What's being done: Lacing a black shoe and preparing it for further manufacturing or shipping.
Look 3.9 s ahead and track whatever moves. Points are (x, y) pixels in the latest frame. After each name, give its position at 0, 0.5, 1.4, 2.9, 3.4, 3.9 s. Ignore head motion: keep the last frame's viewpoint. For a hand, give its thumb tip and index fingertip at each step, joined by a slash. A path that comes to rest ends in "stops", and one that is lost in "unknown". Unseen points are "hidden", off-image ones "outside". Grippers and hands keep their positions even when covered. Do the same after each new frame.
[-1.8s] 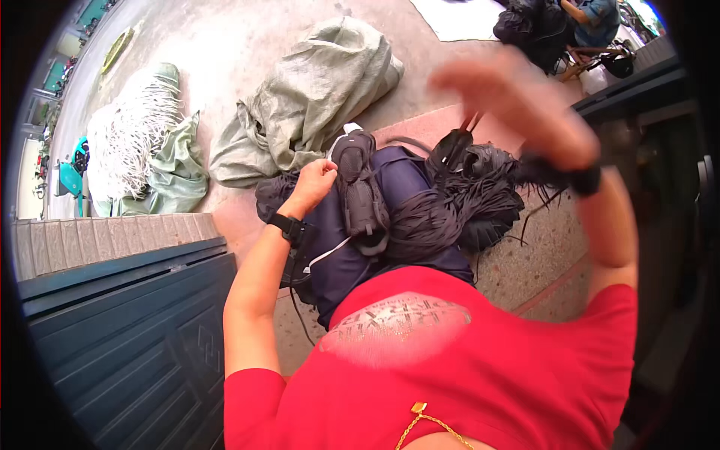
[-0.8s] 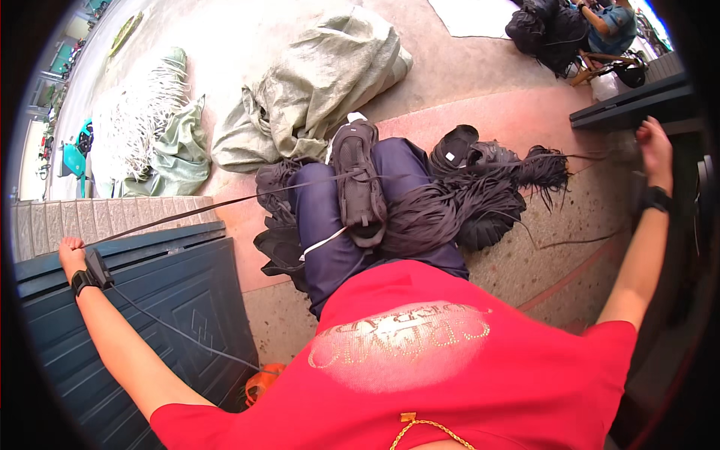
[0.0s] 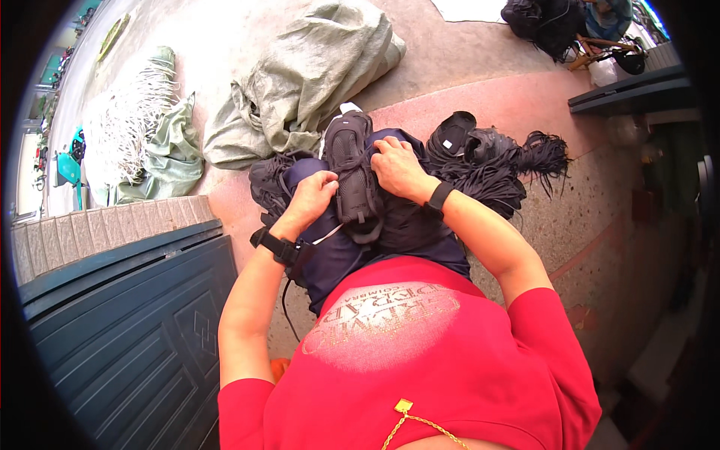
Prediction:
black shoelace: (352, 165) (349, 164) (349, 170) (366, 154) (395, 172) (343, 173)
left hand: (338, 182)/(337, 176) (331, 177)/(330, 175) (339, 176)/(330, 175) (347, 149)/(341, 142) (337, 172)/(330, 163) (336, 184)/(335, 171)
right hand: (378, 168)/(377, 163) (372, 172)/(374, 168) (366, 178)/(378, 174) (406, 105)/(401, 99) unknown

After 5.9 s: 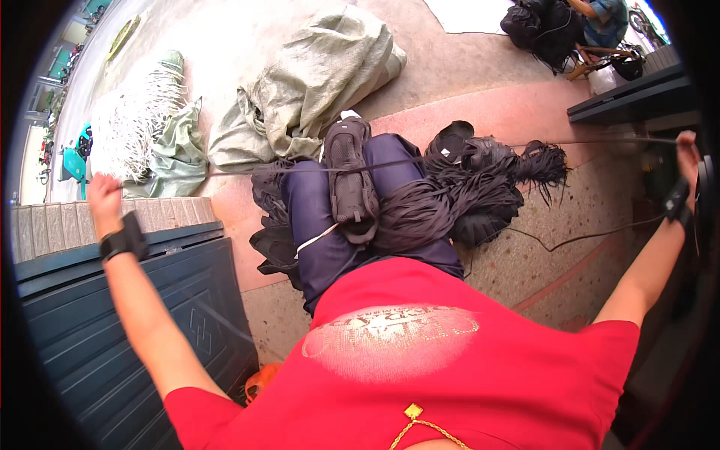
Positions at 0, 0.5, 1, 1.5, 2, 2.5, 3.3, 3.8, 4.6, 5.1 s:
black shoelace: (351, 169) (343, 171) (343, 171) (342, 171) (345, 170) (346, 172) (346, 166) (382, 167) (345, 172) (353, 174)
left hand: (94, 185)/(94, 196) (255, 157)/(263, 167) (319, 187)/(318, 186) (321, 183)/(319, 183) (332, 189)/(324, 185) (330, 187)/(326, 181) (350, 158)/(344, 156) (328, 167)/(324, 163) stops
right hand: (676, 143)/(676, 139) (383, 178)/(384, 179) (370, 178)/(372, 177) (369, 182)/(368, 178) (363, 179)/(371, 176) (365, 183)/(370, 183) (370, 165)/(366, 164) unknown

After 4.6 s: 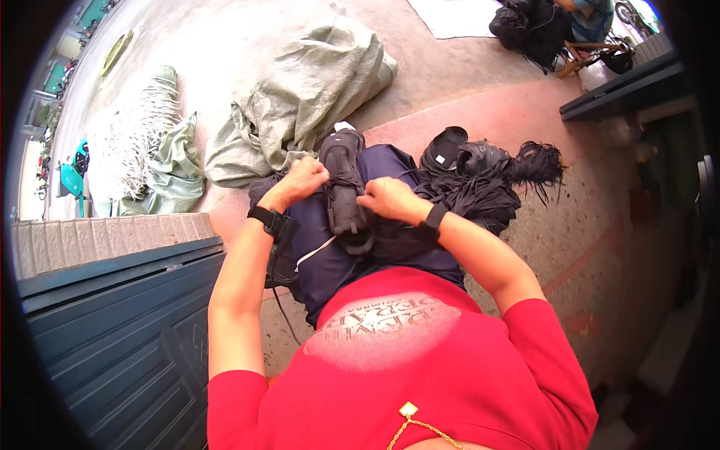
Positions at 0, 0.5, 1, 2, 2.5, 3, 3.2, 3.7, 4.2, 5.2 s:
black shoelace: (347, 182) (355, 184) (344, 183) (332, 186) (393, 170) (412, 178) (413, 174) (379, 191) (364, 177) (347, 187)
left hand: (328, 175)/(324, 177) (332, 177)/(327, 175) (323, 199)/(318, 196) (311, 187)/(310, 179) (338, 170)/(340, 160) (336, 193)/(324, 194) (332, 187)/(327, 190) (329, 179)/(329, 182) (241, 132)/(248, 141) (326, 200)/(327, 193)
right hand: (360, 202)/(371, 198) (409, 198)/(422, 199) (369, 213)/(370, 212) (339, 201)/(344, 204) unknown

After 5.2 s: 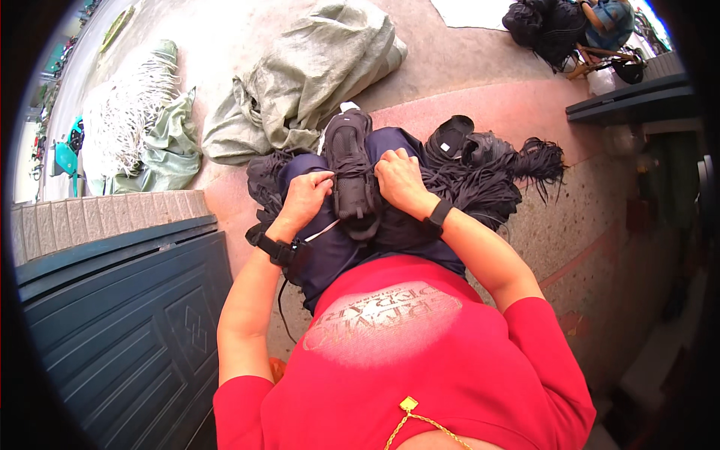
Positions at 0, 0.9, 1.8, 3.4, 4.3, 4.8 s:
black shoelace: (352, 170) (350, 167) (355, 159) (400, 160) (352, 170) (341, 172)
left hand: (330, 182)/(331, 175) (322, 185)/(323, 183) (335, 183)/(331, 177) (342, 151)/(342, 146) (328, 185)/(326, 180) (327, 186)/(323, 190)

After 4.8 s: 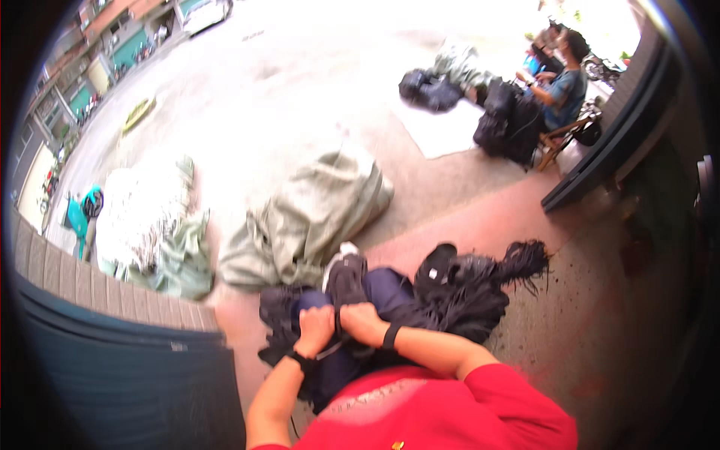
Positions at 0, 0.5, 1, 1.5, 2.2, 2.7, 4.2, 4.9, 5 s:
black shoelace: (345, 300) (363, 291) (401, 302) (360, 296) (353, 297) stops
left hand: (334, 311)/(331, 315) (309, 297)/(309, 293) (358, 303)/(355, 304) (213, 233)/(222, 248) (340, 307)/(342, 304) (347, 310)/(347, 308) (342, 309)/(345, 303) (344, 304)/(340, 306) (344, 304)/(340, 306)
right hand: (346, 319)/(349, 319) (448, 245)/(457, 258) (623, 214)/(618, 228) (474, 215)/(469, 223) (372, 306)/(373, 305) (362, 305)/(362, 308) (363, 289)/(362, 294) (359, 298)/(357, 299) (359, 298)/(357, 299)

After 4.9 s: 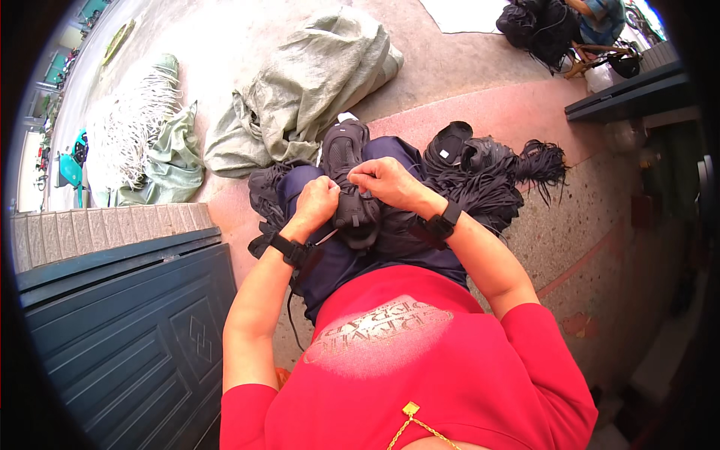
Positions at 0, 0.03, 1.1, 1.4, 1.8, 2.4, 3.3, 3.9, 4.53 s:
left hand: (337, 186)/(333, 189) (336, 187)/(333, 189) (353, 192)/(346, 198) (348, 187)/(342, 194) (142, 197)/(146, 197) (312, 195)/(316, 192) (339, 196)/(329, 191) (334, 192)/(326, 190) (351, 193)/(355, 187)
right hand: (353, 178)/(352, 179) (353, 178)/(351, 179) (366, 189)/(369, 181) (360, 191)/(362, 186) (571, 176)/(569, 174) (378, 199)/(378, 199) (383, 191)/(387, 178) (371, 193)/(359, 177) (369, 185)/(365, 173)

